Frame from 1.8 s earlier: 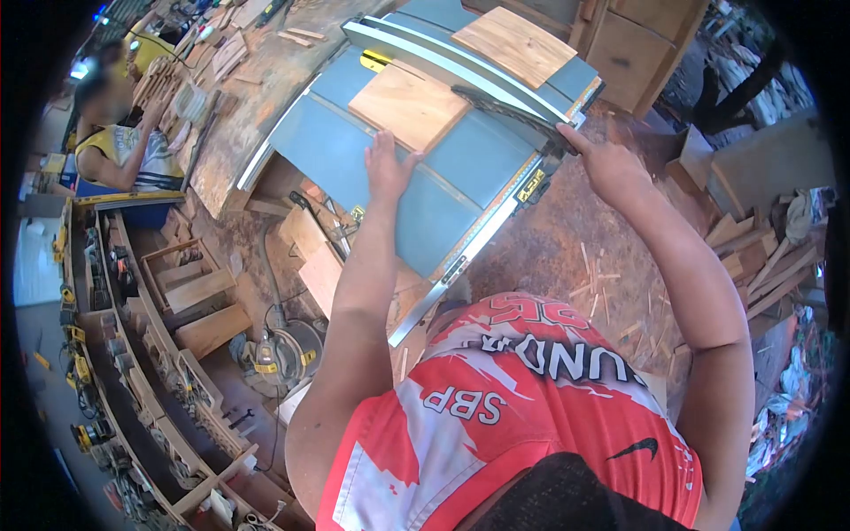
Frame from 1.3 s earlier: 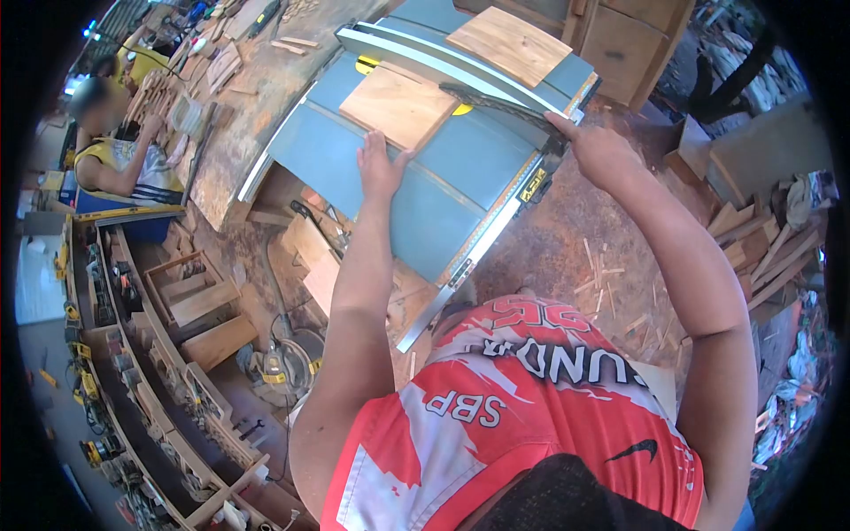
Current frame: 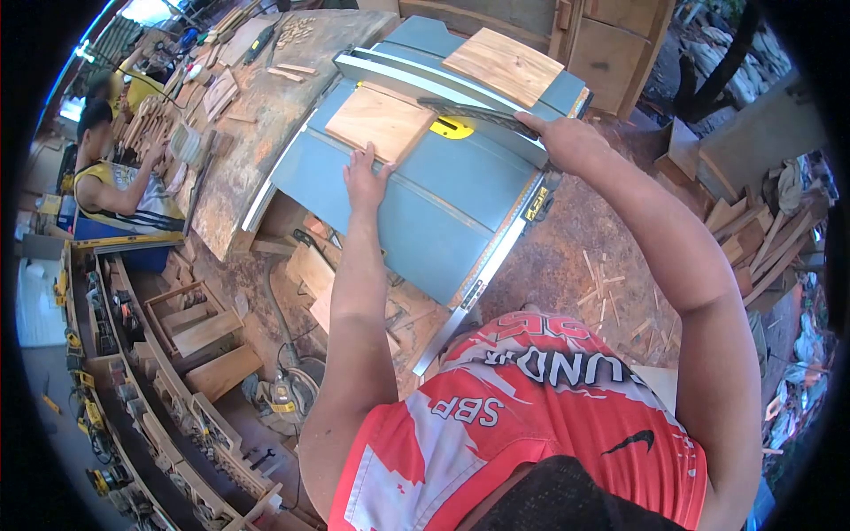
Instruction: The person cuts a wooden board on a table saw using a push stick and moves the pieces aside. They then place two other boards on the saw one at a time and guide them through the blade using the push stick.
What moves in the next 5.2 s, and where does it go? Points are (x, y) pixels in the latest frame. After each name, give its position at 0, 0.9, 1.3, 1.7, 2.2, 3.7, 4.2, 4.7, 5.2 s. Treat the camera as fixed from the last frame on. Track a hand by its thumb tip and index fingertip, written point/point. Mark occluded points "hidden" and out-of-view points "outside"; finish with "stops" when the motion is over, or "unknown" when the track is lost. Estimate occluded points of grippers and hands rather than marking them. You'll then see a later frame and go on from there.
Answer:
light wooden board: (380, 122) (363, 120) (350, 116) (402, 180) (486, 172) (445, 149) (428, 142) (417, 140) (407, 135)
black push stick: (481, 113) (426, 91) (386, 78) (365, 19) (603, 186) (557, 159) (536, 145) (527, 142) (513, 133)
thin wooden offcut strip: (393, 94) (361, 83) (338, 76) (298, 70) stops
left hand: (394, 162)/(367, 141) (380, 156)/(357, 136) (365, 152)/(343, 135) (420, 234)/(398, 204) (506, 224)/(481, 196) (460, 195)/(417, 165) (444, 183)/(412, 164) (433, 179)/(403, 158) (425, 172)/(394, 153)
right hand: (556, 136)/(522, 112) (484, 94)/(458, 85) (432, 73)/(404, 64) (397, 37)/(379, 8) (659, 241)/(652, 206) (625, 194)/(600, 163) (604, 175)/(579, 148) (603, 166)/(568, 142) (590, 154)/(553, 133)

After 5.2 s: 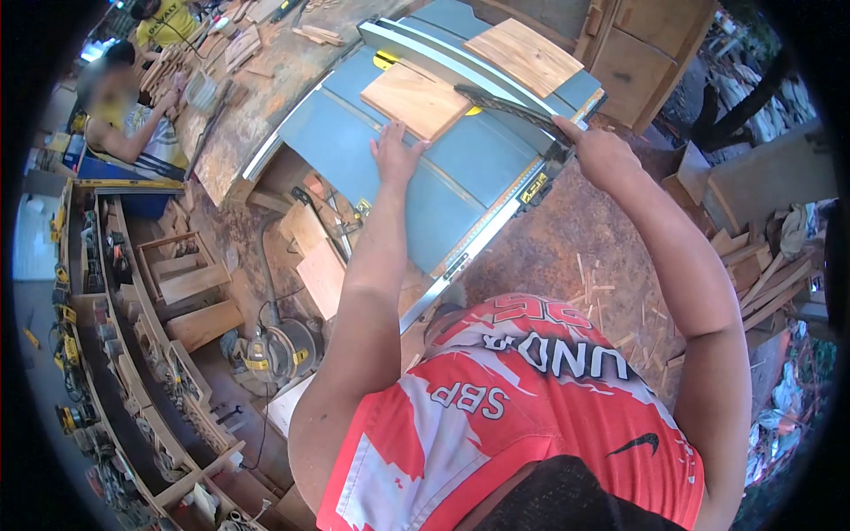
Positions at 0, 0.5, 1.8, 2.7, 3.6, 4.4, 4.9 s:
light wooden board: (416, 101) (401, 94) (379, 84) (381, 128) (509, 157) (470, 131) (471, 127)
black push stick: (518, 112) (499, 98) (443, 67) (471, 20) (610, 201) (589, 174) (575, 158)
left hand: (428, 142)/(401, 120) (405, 129)/(384, 110) (398, 119)/(365, 97) (403, 170)/(378, 144) (506, 192)/(469, 158) (483, 173)/(450, 143) (473, 164)/(440, 135)
right hand: (591, 141)/(558, 117) (572, 127)/(542, 103) (508, 78)/(480, 63) (523, 76)/(513, 36) (662, 248)/(643, 217) unknown

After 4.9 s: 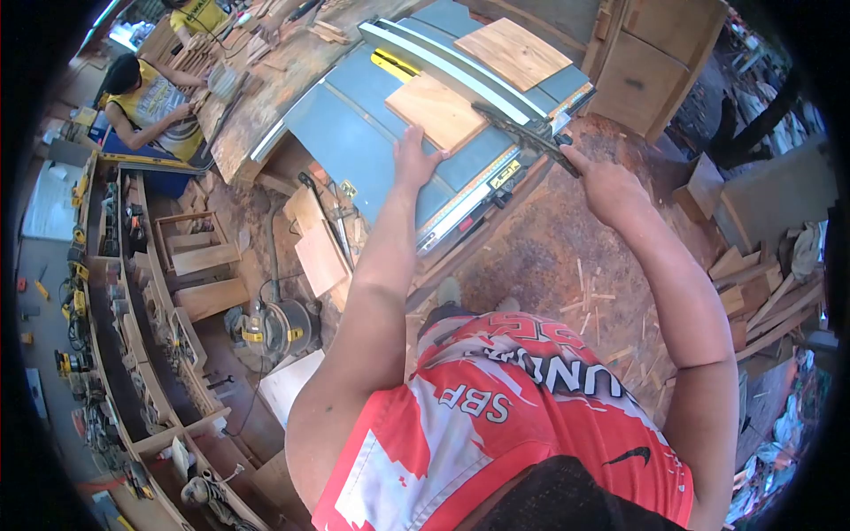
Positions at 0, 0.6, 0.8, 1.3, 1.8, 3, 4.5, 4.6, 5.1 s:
light wooden board: (436, 113) (411, 99) (406, 96) (399, 91) (390, 87) (374, 78) (370, 74) (372, 74) (378, 74)
black push stick: (529, 137) (498, 114) (489, 109) (480, 101) (469, 92) (445, 78) (487, 88) (506, 121) (523, 160)
thin wooden offcut strip: hidden hidden hidden hidden (416, 69) (409, 64) (321, 24) stops
left hand: (448, 151)/(419, 124) (430, 136)/(399, 111) (426, 133)/(399, 113) (408, 122)/(391, 105) (376, 104)/(353, 88) (376, 94)/(353, 71) (366, 81)/(335, 66) stops
right hand: (595, 175)/(567, 143) (572, 152)/(539, 122) (566, 144)/(533, 117) (550, 131)/(520, 103) (533, 125)/(510, 99) (503, 102)/(487, 81) (525, 164)/(525, 126) (539, 204)/(543, 165) (535, 247)/(552, 211)

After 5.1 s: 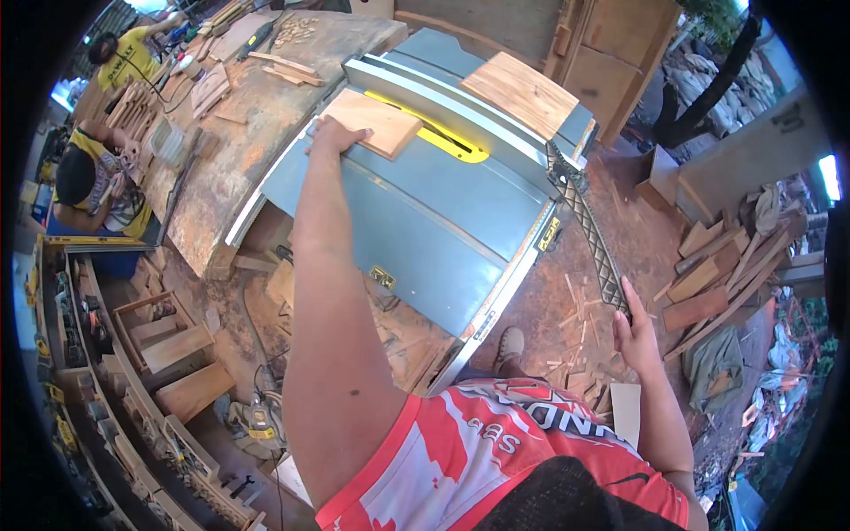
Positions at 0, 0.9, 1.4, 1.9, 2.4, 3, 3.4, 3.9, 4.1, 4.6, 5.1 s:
light wooden board: (372, 122) (435, 206) (514, 197) (507, 189) (501, 187) (517, 185) (500, 177) (481, 167) (477, 165) (465, 161) (462, 158)
black push stick: (590, 228) (562, 254) (629, 259) (644, 262) (632, 240) (617, 219) (602, 208) (584, 192) (583, 192) (571, 184) (554, 172)
left hand: (367, 131)/(324, 116) (432, 224)/(384, 180) (518, 207)/(463, 177) (524, 235)/(482, 203) (521, 230)/(476, 197) (507, 219)/(461, 188) (498, 212)/(451, 182) (482, 200)/(435, 171) (477, 197)/(431, 169) (468, 191)/(424, 164) (365, 209)/(330, 202)
right hand: (616, 313)/(624, 277) (608, 323)/(608, 290) (656, 320)/(660, 293) (671, 315)/(674, 289) (674, 273)/(659, 248) (659, 250)/(640, 223) (655, 244)/(632, 215) (638, 227)/(617, 197) (645, 227)/(614, 198) (636, 222)/(605, 192) (624, 214)/(592, 183)

